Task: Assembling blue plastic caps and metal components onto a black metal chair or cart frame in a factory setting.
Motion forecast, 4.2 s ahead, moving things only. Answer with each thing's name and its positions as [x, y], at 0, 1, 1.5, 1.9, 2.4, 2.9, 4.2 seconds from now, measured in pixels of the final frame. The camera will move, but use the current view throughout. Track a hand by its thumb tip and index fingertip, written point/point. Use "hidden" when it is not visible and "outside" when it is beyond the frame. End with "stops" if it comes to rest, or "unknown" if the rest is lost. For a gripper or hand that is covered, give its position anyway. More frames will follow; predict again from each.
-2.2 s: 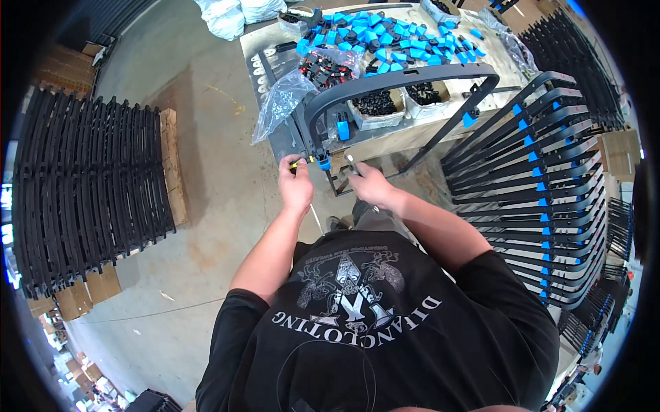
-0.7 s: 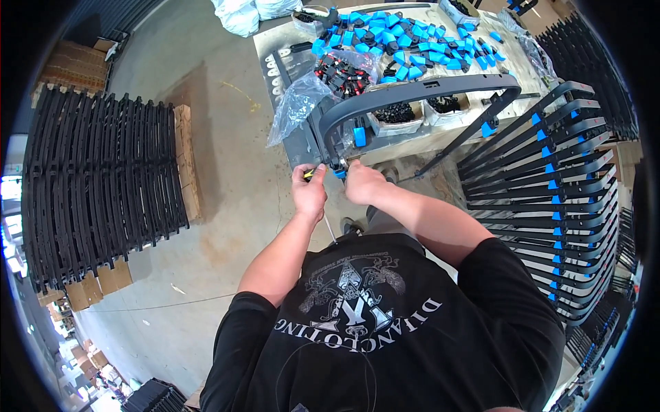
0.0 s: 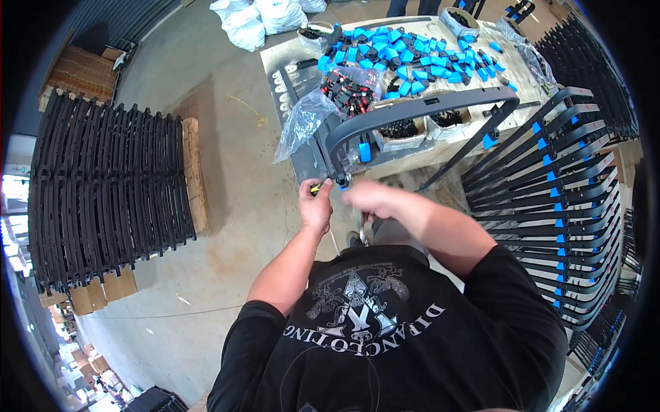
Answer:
yellow and black T-handle hex key: [317, 188] [315, 188] [322, 186] [318, 187] [318, 185] [315, 187] [479, 155]
metal ratchet wrench: [356, 209] [358, 215] [358, 187] [352, 195] [357, 198] [355, 198] [460, 150]
left hand: [328, 178]/[320, 180] [323, 183]/[317, 187] [329, 182]/[323, 185] [326, 178]/[320, 181] [326, 179]/[315, 175] [334, 191]/[330, 191] [468, 162]/[463, 153]
right hand: [343, 203]/[348, 208] [347, 203]/[350, 211] [357, 196]/[366, 189] [350, 207]/[359, 201] [352, 218]/[357, 203] [355, 212]/[358, 201] [472, 155]/[461, 158]

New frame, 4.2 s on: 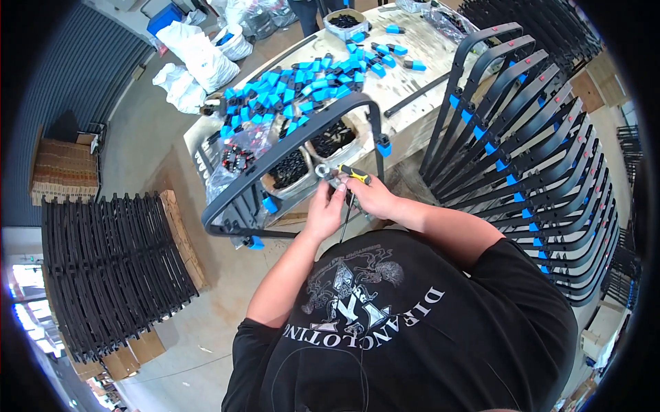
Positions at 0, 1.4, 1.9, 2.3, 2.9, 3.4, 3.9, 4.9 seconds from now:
yellow and black T-handle hex key: [356, 175] [394, 133] [393, 131] [397, 127] [399, 126] [402, 127] [401, 126] [393, 136]
metal ratchet wrench: [332, 179] [385, 175] [383, 173] [387, 176] [382, 162] [387, 161] [390, 164] [386, 166]
left hand: [342, 188]/[340, 179] [387, 169]/[384, 166] [387, 168]/[380, 169] [384, 167]/[378, 168] [399, 168]/[394, 168] [389, 147]/[394, 152] [397, 163]/[395, 169] [395, 168]/[383, 168]
right hand: [344, 180]/[338, 185] [395, 128]/[395, 138] [392, 125]/[396, 137] [385, 133]/[398, 128] [386, 132]/[400, 128] [388, 134]/[401, 129] [387, 133]/[403, 128] [392, 166]/[399, 161]

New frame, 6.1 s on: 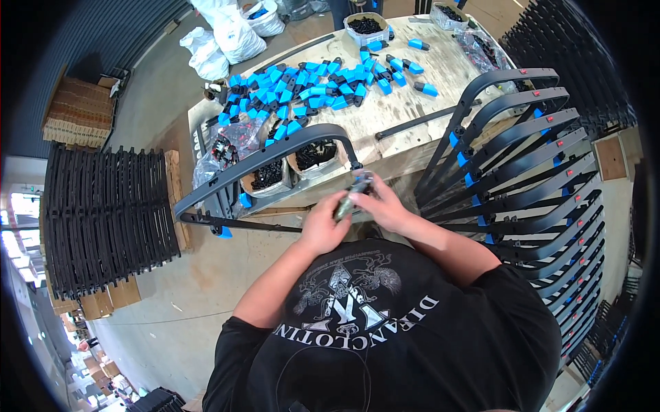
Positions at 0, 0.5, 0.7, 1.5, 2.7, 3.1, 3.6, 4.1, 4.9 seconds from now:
black metal frame with blue caps: [253, 163] [253, 163] [253, 163] [260, 163] [254, 174] [265, 173] [268, 167] [270, 172] [277, 175]
yellow and black T-handle hex key: [365, 183] [374, 124] [347, 115] [347, 115] [347, 115] [347, 115] [347, 115] [347, 115] [384, 112]
metal ratchet wrench: [349, 202] [380, 138] [346, 125] [346, 125] [346, 125] [346, 125] [346, 125] [346, 125] [388, 121]
left hand: [347, 215]/[339, 189] [329, 237]/[324, 223] [310, 247]/[305, 238] [229, 220]/[221, 221] [232, 227]/[232, 232] [231, 228]/[232, 232] [229, 227]/[230, 231] [228, 231]/[230, 235] [233, 228]/[234, 232]
right hand: [353, 196]/[356, 175] [368, 132]/[381, 115] [355, 128]/[375, 109] [351, 167]/[372, 162] [354, 169]/[363, 178] [361, 179]/[377, 166] [352, 172]/[369, 164] [360, 182]/[366, 165] [388, 137]/[397, 133]

